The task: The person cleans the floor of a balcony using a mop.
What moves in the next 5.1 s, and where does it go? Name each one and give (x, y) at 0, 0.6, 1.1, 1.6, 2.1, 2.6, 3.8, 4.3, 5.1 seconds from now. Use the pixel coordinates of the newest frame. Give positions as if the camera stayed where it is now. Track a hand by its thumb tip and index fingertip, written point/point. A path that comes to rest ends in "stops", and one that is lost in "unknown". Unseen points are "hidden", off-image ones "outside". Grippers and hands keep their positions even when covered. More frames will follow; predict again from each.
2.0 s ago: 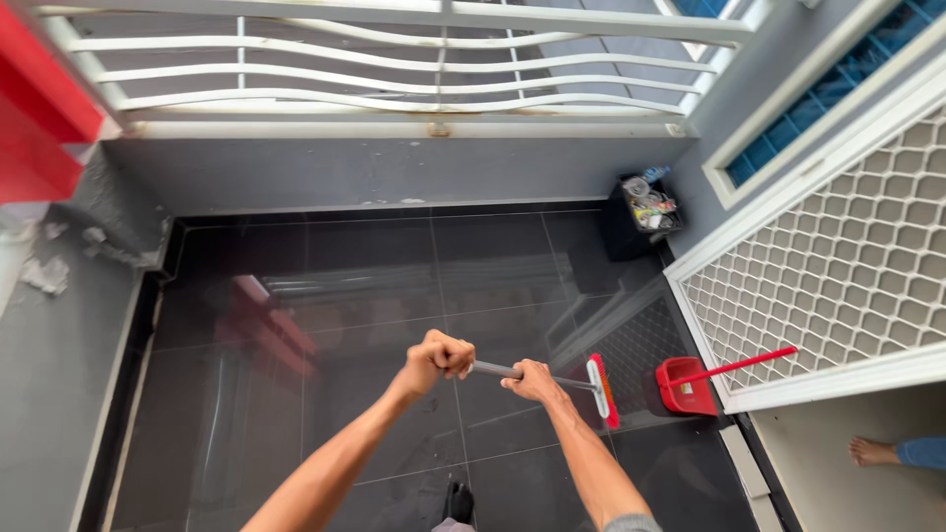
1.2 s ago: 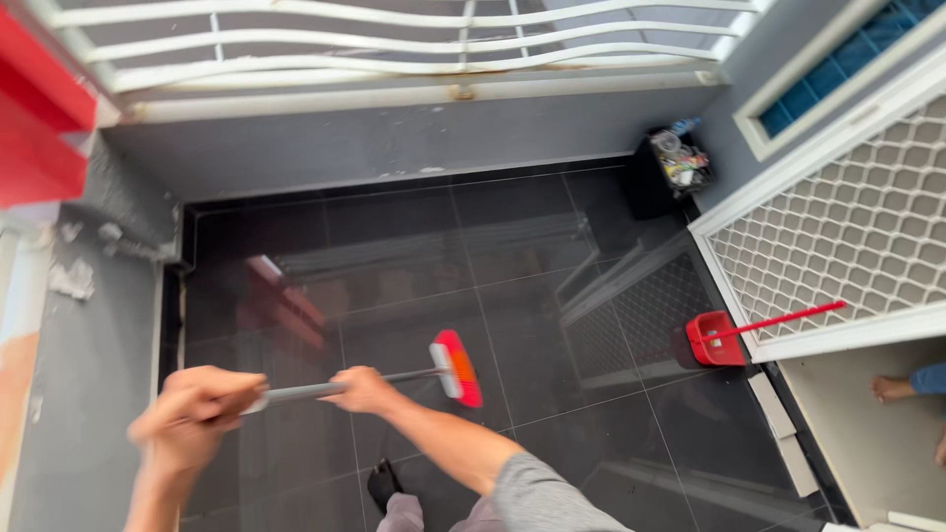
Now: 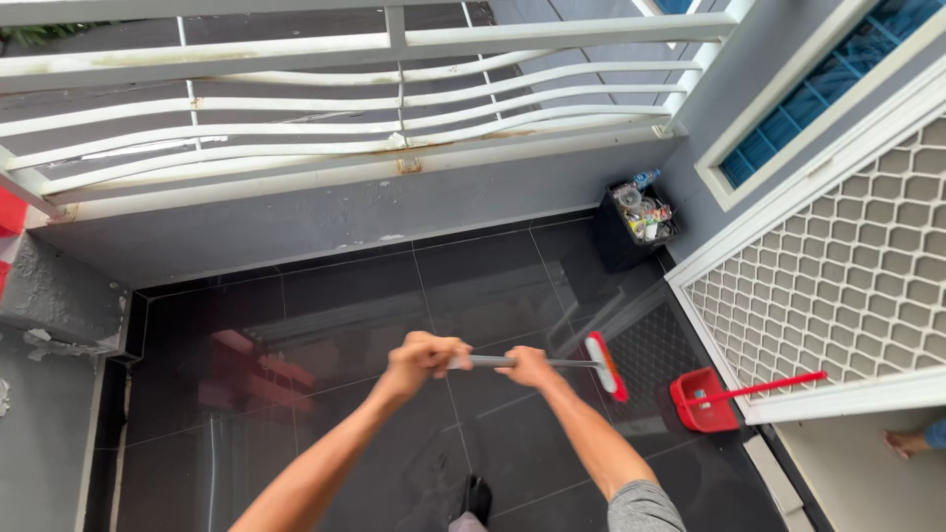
red and white broom with gray handle: (553, 362) (434, 369) (115, 420) (290, 339) (546, 269) (391, 268) (432, 226) (576, 227) (250, 251)
left hand: (430, 349)/(427, 367) (290, 369)/(283, 381) outside (4, 359)/(29, 369) (467, 251)/(461, 263) (252, 246)/(247, 262) (267, 151)/(268, 170) (503, 186)/(494, 203) (92, 230)/(82, 251)
right hand: (491, 370)/(503, 365) (386, 387)/(403, 383) (84, 462)/(107, 460) (271, 366)/(281, 368) (505, 291)/(515, 286) (350, 301)/(367, 297) (381, 236)/(403, 254) (530, 247)/(543, 241) (220, 286)/(237, 279)

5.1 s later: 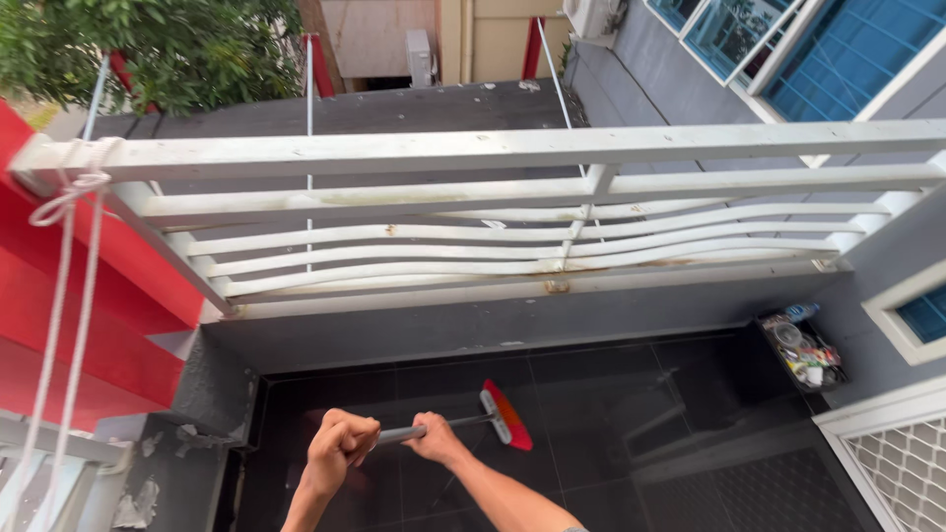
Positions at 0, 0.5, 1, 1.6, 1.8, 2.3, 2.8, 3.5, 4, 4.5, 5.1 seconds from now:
red and white broom with gray handle: (451, 423) (313, 496) (579, 466) (810, 413) (739, 400) (497, 357) (351, 371) (712, 321) (704, 308) (487, 330) (209, 449)
left hand: (349, 429)/(337, 449) outside (469, 483)/(457, 489) (751, 363)/(730, 379) (669, 354)/(653, 369) (417, 326)/(427, 340) (222, 348)/(223, 360) (655, 261)/(640, 275) (641, 274)/(632, 294) (388, 317)/(385, 338) outside
right hand: (397, 440)/(413, 432) (266, 514)/(288, 513) (500, 449)/(517, 473) (720, 405)/(737, 398) (660, 389)/(678, 397) (445, 372)/(461, 374) (289, 404)/(321, 405) (641, 331)/(649, 337) (641, 325)/(654, 320) (436, 360)/(452, 355) (182, 514)/(217, 493)

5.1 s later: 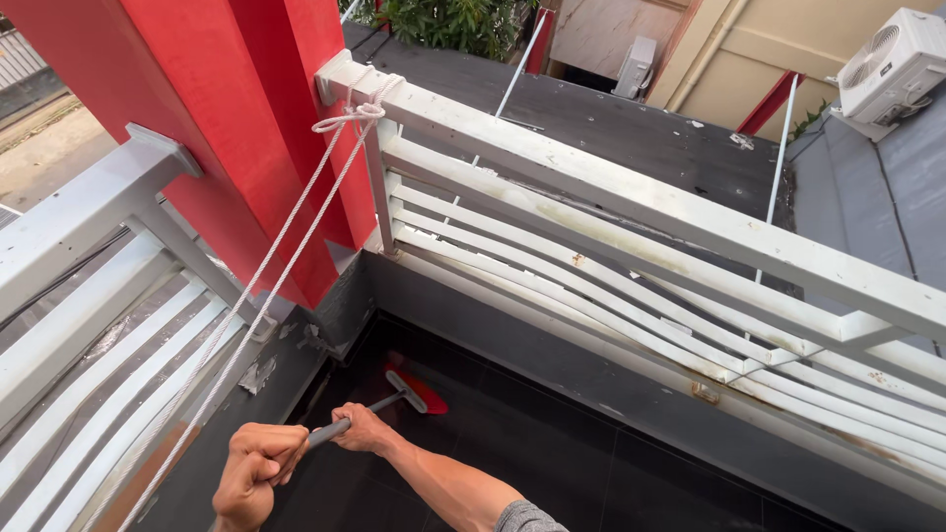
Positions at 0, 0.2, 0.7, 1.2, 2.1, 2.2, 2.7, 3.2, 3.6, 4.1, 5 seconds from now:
red and white broom with gray handle: (371, 409) (384, 433) outside outside (414, 525) outside outside outside outside outside outside
left hand: (266, 467)/(259, 473) (270, 491)/(257, 488) (653, 491)/(634, 507) outside unknown
right hand: (320, 436)/(349, 433) (323, 458)/(346, 461) (606, 480)/(619, 511) outside (338, 524)/outside (335, 531)/outside outside outside outside outside outside

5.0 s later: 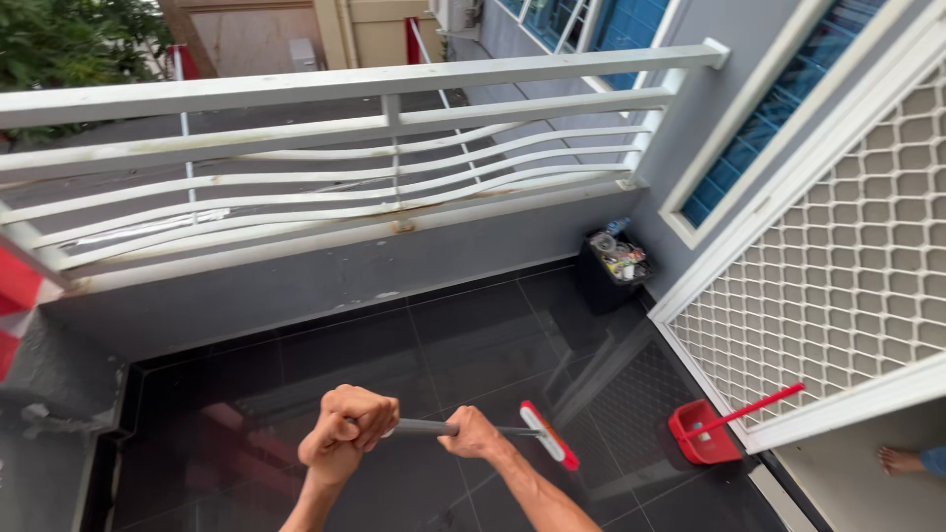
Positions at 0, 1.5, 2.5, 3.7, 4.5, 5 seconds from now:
red and white broom with gray handle: (500, 430) outside outside outside outside outside
left hand: (345, 426)/(344, 435) outside outside outside outside outside
right hand: (441, 433)/(454, 438) outside outside outside outside outside

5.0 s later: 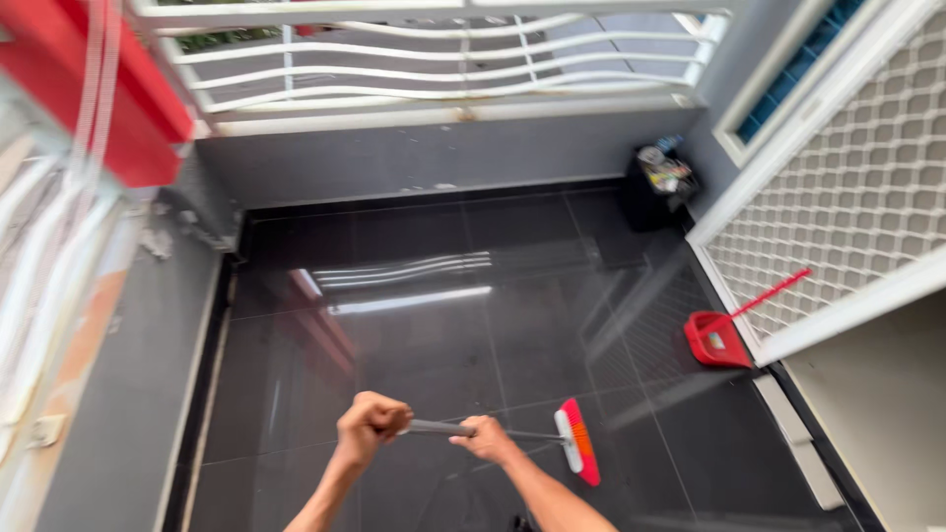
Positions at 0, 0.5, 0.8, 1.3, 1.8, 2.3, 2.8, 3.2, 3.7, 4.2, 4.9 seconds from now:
red and white broom with gray handle: (508, 434) outside outside (608, 521) (700, 529) outside outside outside outside outside outside
left hand: (379, 411)/(369, 424) outside outside (487, 525)/outside (612, 517)/outside outside outside outside outside outside outside
right hand: (445, 437)/(458, 434) outside outside (538, 496)/(546, 499) (625, 519)/(636, 515) outside outside outside outside outside outside

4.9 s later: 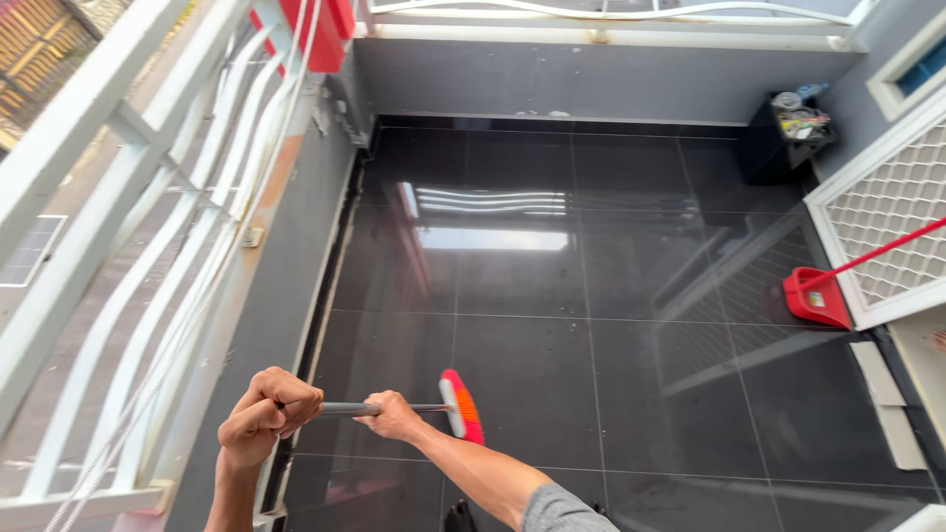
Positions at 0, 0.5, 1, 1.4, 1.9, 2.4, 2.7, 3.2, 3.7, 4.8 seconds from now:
red and white broom with gray handle: (414, 408) (539, 415) (845, 446) (688, 403) (424, 348) (582, 297) (763, 298) (769, 282) (518, 221) (752, 195)
left hand: (277, 416)/(266, 417) (430, 411)/(419, 406) (751, 385)/(732, 408) (596, 347)/(577, 357) (306, 348)/(302, 357) (475, 254)/(467, 265) (680, 225)/(665, 240) (691, 223)/(678, 239) (438, 145)/(431, 166) (669, 110)/(653, 130)
right hand: (357, 416)/(369, 417) (478, 407)/(484, 414) (739, 435)/(753, 434) (605, 393)/(613, 395) (368, 373)/(384, 371) (516, 319)/(525, 326) (681, 307)/(689, 312) (690, 291)/(700, 295) (462, 250)/(468, 250) (667, 223)/(675, 225)

